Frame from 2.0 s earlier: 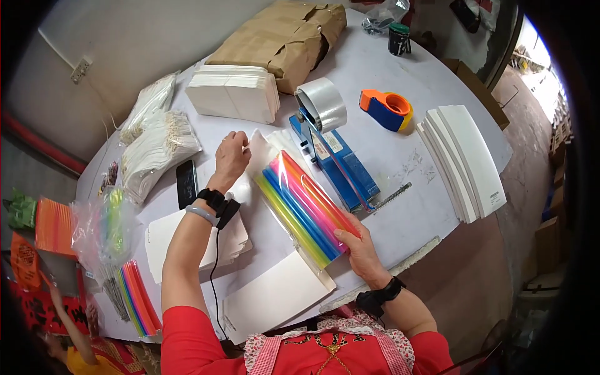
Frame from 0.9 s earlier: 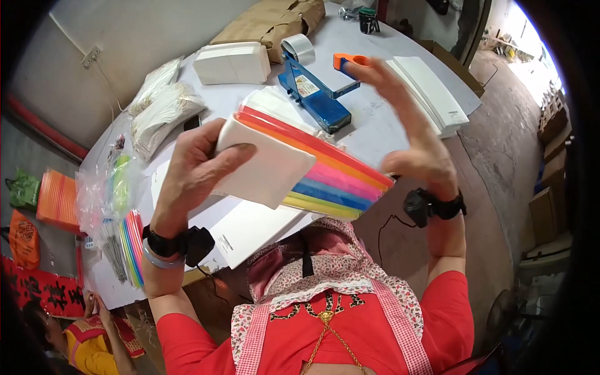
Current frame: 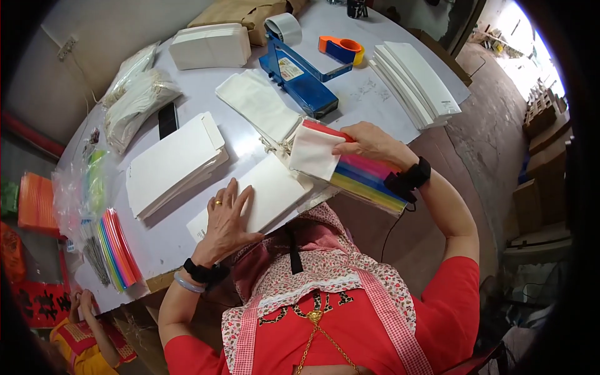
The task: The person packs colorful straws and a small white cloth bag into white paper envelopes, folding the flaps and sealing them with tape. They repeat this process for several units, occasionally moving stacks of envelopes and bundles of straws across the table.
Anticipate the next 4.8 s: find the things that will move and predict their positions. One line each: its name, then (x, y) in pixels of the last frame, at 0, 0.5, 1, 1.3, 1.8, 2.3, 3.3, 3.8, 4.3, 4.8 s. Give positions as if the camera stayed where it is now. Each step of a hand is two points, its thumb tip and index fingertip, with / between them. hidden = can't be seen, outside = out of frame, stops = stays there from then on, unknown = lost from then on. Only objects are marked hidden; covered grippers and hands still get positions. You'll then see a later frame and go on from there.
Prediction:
pack of colorful straws: (358, 174) (361, 184) (320, 212) (287, 234) (339, 191) outside (136, 136) (190, 118) (166, 129) (166, 145)
small white cloth bag: (315, 153) (316, 180) hidden hidden hidden hidden hidden hidden hidden hidden
white paper envelope: (253, 200) (261, 198) (215, 251) (230, 304) (257, 259) (198, 186) (210, 184) (197, 212) (196, 207) (173, 213)
left hand: (259, 240)/(249, 190) (250, 240)/(244, 197) (242, 276)/(217, 256) (240, 297)/(222, 274) (247, 251)/(250, 235) (150, 179)/(125, 144) (129, 171)/(121, 152) (174, 172)/(159, 142) (180, 167)/(144, 159) (156, 184)/(101, 160)
right hand: (335, 151)/(343, 143) (331, 173)/(335, 165) (281, 187)/(267, 178) (263, 274)/(239, 262) (259, 255)/(262, 222) unknown

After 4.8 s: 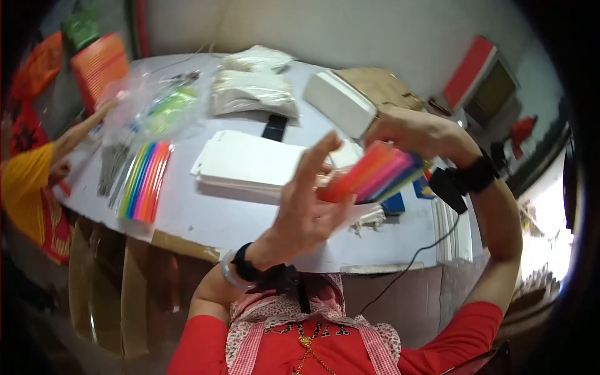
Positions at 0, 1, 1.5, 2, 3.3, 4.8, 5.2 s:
pack of colorful straws: (373, 176) (351, 188) hidden hidden hidden hidden hidden
small white cloth bag: hidden (337, 172) (341, 173) (351, 164) hidden (349, 176) (353, 179)
white paper envelope: (342, 217) (348, 214) (335, 215) (331, 220) (327, 217) (351, 207) (353, 207)
left hand: (355, 193)/(345, 141) (335, 191)/(340, 181) (330, 190)/(328, 181) (349, 190)/(347, 184) (345, 169)/(338, 166) (333, 172)/(339, 163) (329, 176)/(341, 166)
right hand: (380, 161)/(373, 155) (368, 173)/(365, 166) (366, 186)/(360, 174) (380, 166)/(378, 160) (382, 168)/(380, 163) (369, 181)/(378, 183) (374, 186)/(383, 185)

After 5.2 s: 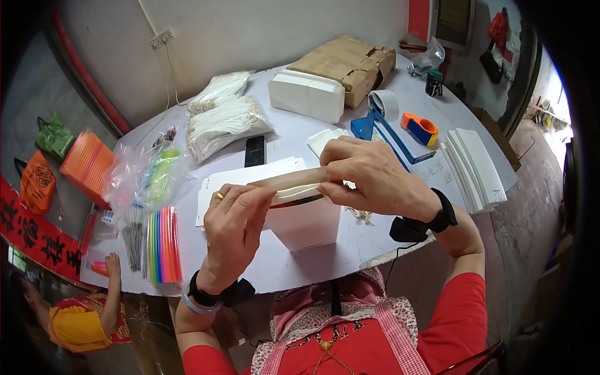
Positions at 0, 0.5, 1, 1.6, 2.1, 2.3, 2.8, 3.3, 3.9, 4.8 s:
small white cloth bag: (295, 194) (295, 196) (299, 200) (326, 190) (324, 193) (324, 193) (289, 196) (301, 188) (328, 172) (335, 156)
white paper envelope: (306, 222) (306, 223) (309, 225) (314, 222) (315, 224) (316, 222) (300, 223) (307, 218) (316, 218) (328, 200)
left hand: (269, 203)/(271, 190) (269, 201)/(275, 188) (269, 216)/(278, 198) (291, 213)/(312, 193) (295, 215)/(315, 194) (295, 215)/(314, 196) (270, 220)/(267, 205) (270, 201)/(263, 196) (279, 192)/(261, 190) (284, 182)/(275, 182)
right hand: (325, 189)/(337, 181) (317, 193)/(334, 185) (326, 187)/(343, 183) (342, 199)/(336, 175) (324, 189)/(317, 166) (344, 179)/(324, 169) (326, 182)/(308, 178) (334, 179)/(317, 174) (366, 152)/(353, 148) (373, 133)/(360, 129)

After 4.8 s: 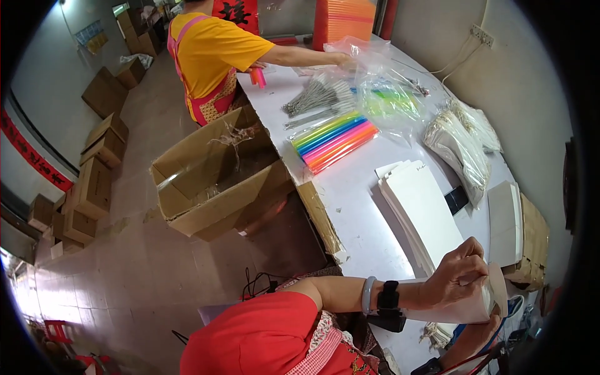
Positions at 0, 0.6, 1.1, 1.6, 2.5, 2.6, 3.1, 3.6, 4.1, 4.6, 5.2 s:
white paper envelope: (450, 305) (450, 300) (446, 307) (460, 311) (457, 315) (457, 314) (462, 311) (457, 316) (445, 303) (435, 311) (429, 316)
left hand: (482, 280)/(483, 274) (482, 285)/(481, 278) (477, 293)/(478, 285) (465, 281)/(474, 268) (457, 300)/(470, 301) (459, 297)/(471, 297) (471, 293)/(482, 285) (469, 296)/(476, 289) (471, 278)/(472, 276) (472, 300)/(470, 290) (444, 323)/(448, 319)
right hand: (497, 315)/(497, 300) (486, 303)/(499, 298) (492, 320)/(493, 306) (474, 320)/(480, 315) (463, 321)/(472, 317) (467, 318)/(474, 315) (475, 318)/(480, 305) (476, 315)/(478, 305) (474, 315)/(478, 311) (464, 335)/(482, 322) (464, 322)/(468, 321)

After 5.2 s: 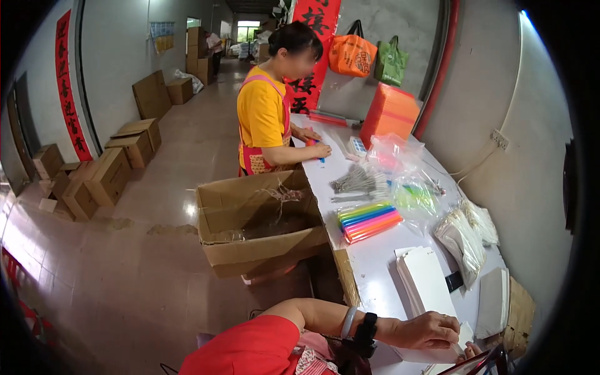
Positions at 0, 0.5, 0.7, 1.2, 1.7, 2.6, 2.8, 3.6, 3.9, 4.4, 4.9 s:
white paper envelope: (431, 351) (432, 347) (434, 343) (437, 342) (436, 342) (440, 340) (435, 347) (436, 351) (430, 354) (434, 350) (436, 351)
left hand: (447, 348)/(451, 342) (460, 333)/(463, 327) (463, 327)/(464, 323) (465, 324)/(468, 319) (464, 321)/(468, 315) (465, 323)/(466, 318) (463, 329)/(462, 323) (464, 338)/(464, 330) (454, 343)/(463, 333) (441, 342)/(454, 328) (444, 336)/(454, 330)
right hand: (457, 359)/(461, 356) (476, 342)/(478, 335) (478, 335)/(479, 330) (486, 333)/(486, 333) (481, 343)/(484, 336) (479, 348)/(482, 342) (472, 353)/(479, 346) (470, 361)/(476, 354) (460, 364)/(468, 354) (450, 348)/(466, 338) (446, 350)/(461, 342)

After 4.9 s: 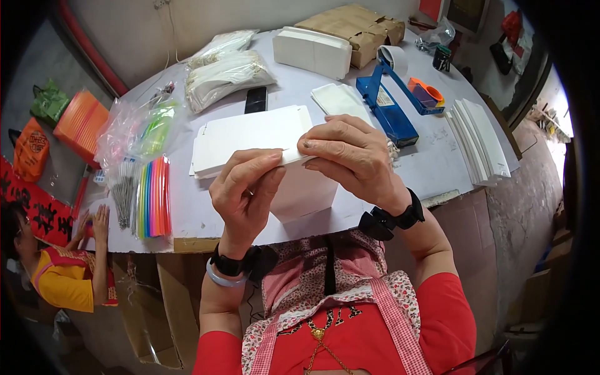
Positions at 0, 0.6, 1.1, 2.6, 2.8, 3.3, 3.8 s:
white paper envelope: (302, 189) (313, 190) (312, 168) (309, 175) (301, 174) (290, 194) (289, 194)
left hand: (282, 171)/(275, 157) (281, 169)/(273, 158) (287, 149)/(283, 138) (289, 147)/(291, 138) (285, 148)/(284, 143) (277, 162)/(279, 153) (285, 160)/(281, 153)
right hand: (311, 166)/(306, 144) (315, 170)/(311, 142) (433, 83)/(434, 85) (395, 166)/(393, 174) (375, 189)/(369, 188) (298, 167)/(293, 159) (303, 155)/(303, 134)

